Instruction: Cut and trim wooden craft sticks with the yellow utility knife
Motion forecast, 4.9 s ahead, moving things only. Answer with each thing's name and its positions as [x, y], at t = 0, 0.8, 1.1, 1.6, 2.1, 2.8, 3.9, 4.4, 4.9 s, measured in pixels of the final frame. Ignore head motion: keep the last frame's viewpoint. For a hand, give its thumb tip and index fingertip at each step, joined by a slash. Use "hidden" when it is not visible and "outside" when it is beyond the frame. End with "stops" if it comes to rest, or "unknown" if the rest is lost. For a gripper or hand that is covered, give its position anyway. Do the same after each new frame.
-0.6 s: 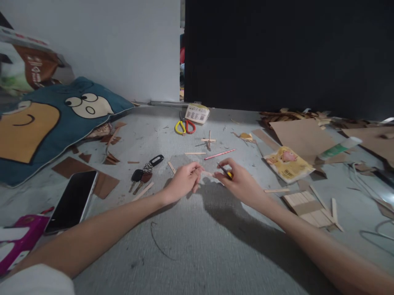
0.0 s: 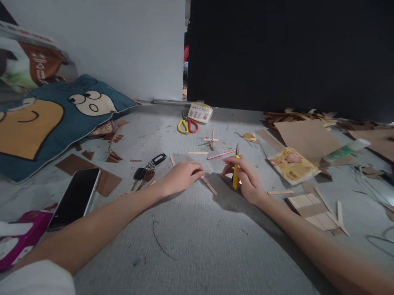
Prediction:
yellow and black utility knife: [236, 170] [249, 186] [249, 178] [244, 186] [244, 189] [245, 186] [241, 189] [242, 192] [243, 194]
left hand: [205, 171]/[204, 175] [214, 207]/[215, 191] stops
right hand: [235, 168]/[223, 163] [227, 174]/[225, 168] [225, 177]/[227, 178] [222, 182]/[216, 183] [221, 183]/[218, 187] [222, 180]/[223, 187] [216, 182]/[221, 190] [220, 183]/[220, 189] [220, 185]/[221, 191]

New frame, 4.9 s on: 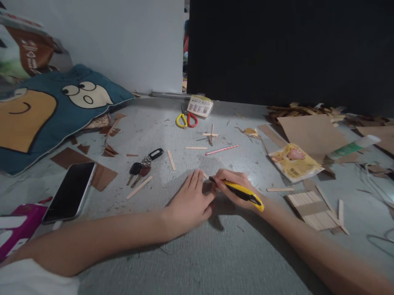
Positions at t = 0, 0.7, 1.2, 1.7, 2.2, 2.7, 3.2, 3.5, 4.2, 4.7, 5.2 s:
yellow and black utility knife: [239, 191] [241, 190] [239, 191] [240, 176] [248, 172] [243, 166] [244, 167] [243, 168] [241, 165] [242, 162] [247, 171]
left hand: [210, 205]/[214, 187] [211, 205]/[215, 186] [210, 205]/[214, 186] [213, 204]/[213, 187] [213, 203]/[214, 193] [207, 196]/[214, 190] stops
right hand: [217, 181]/[217, 188] [219, 181]/[220, 187] [217, 181]/[218, 188] [215, 171]/[222, 181] [223, 165]/[226, 167] [220, 171]/[219, 174] [220, 171]/[219, 174] [219, 172]/[219, 175] [214, 170]/[220, 175] [218, 163]/[226, 172] [224, 165]/[222, 169]

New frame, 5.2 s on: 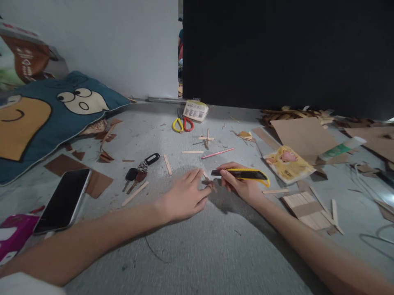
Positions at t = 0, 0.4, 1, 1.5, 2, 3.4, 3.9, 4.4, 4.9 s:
yellow and black utility knife: [243, 175] [239, 183] [236, 193] [234, 178] [237, 171] [238, 183] [237, 184] [228, 188] [239, 190]
right hand: [220, 169]/[219, 173] [219, 174]/[214, 178] [219, 182]/[211, 183] [213, 174]/[216, 183] [218, 167]/[216, 176] [218, 174]/[214, 180] [218, 174]/[214, 181] [208, 181]/[216, 189] [220, 179]/[214, 181]

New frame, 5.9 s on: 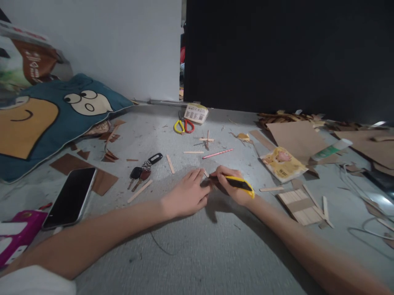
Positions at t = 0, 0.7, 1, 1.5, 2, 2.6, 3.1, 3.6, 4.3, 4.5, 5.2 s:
yellow and black utility knife: [235, 182] [244, 165] [247, 165] [248, 172] [232, 195] [232, 197] [232, 201] [230, 202] [223, 199] [226, 196] [231, 199]
wooden craft stick: [208, 176] [210, 181] [207, 186] [199, 162] [203, 161] [207, 164] [208, 165] [207, 165] [205, 168] [206, 167] [207, 164]
left hand: [207, 196]/[211, 186] [207, 195]/[214, 183] [205, 182]/[202, 183] [198, 167]/[195, 176] [202, 169]/[202, 175] [204, 174]/[205, 178] [204, 175]/[206, 176] [203, 175]/[205, 177] [198, 177]/[201, 181] [198, 177]/[202, 181] [203, 173]/[203, 180]
right hand: [216, 173]/[215, 182] [226, 159]/[220, 164] [231, 157]/[224, 162] [236, 161]/[228, 161] [218, 187]/[213, 176] [215, 187]/[217, 171] [214, 188]/[215, 174] [215, 186]/[213, 175] [210, 183]/[209, 183] [210, 180]/[210, 181] [215, 182]/[214, 176]

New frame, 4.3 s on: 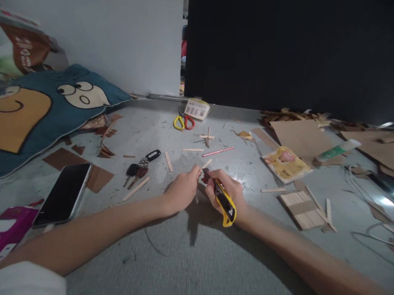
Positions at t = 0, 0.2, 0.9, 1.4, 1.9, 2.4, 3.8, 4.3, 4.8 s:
yellow and black utility knife: [223, 199] [225, 197] [231, 200] [234, 207] [231, 211] [229, 213] [231, 217] [225, 212] [228, 215]
left hand: [197, 176]/[200, 180] [197, 175]/[201, 180] [202, 172]/[202, 178] [204, 170]/[203, 179] [205, 178]/[204, 182] [203, 179]/[203, 181] [200, 171]/[200, 179] [202, 176]/[202, 182] [201, 179]/[202, 183]
right hand: [209, 183]/[208, 182] [210, 179]/[209, 180] [215, 182]/[214, 175] [220, 192]/[212, 184] [212, 197]/[214, 186] [212, 194]/[210, 186] [214, 196]/[211, 189] [210, 192]/[207, 186] [211, 194]/[209, 188]

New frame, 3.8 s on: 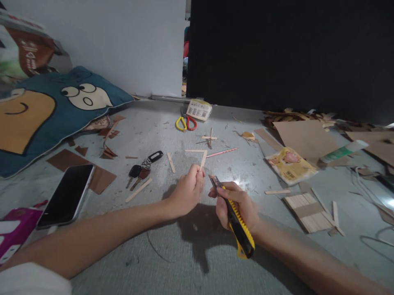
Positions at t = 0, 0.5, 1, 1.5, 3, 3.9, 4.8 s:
yellow and black utility knife: [236, 220] [229, 214] [232, 218] [232, 216] [229, 212] [229, 210] [228, 183]
wooden craft stick: [203, 163] [208, 166] [208, 167] [209, 168] [208, 168] [208, 166] [200, 157]
left hand: [202, 172]/[202, 181] [205, 177]/[205, 184] [204, 180]/[204, 185] [205, 179]/[205, 184] [202, 184]/[204, 185] [203, 182]/[205, 186] [203, 163]/[200, 175]
right hand: [217, 198]/[215, 191] [213, 194]/[210, 188] [214, 196]/[213, 190] [214, 195]/[212, 190] [212, 191]/[212, 188] [214, 190]/[213, 187] [225, 178]/[223, 173]

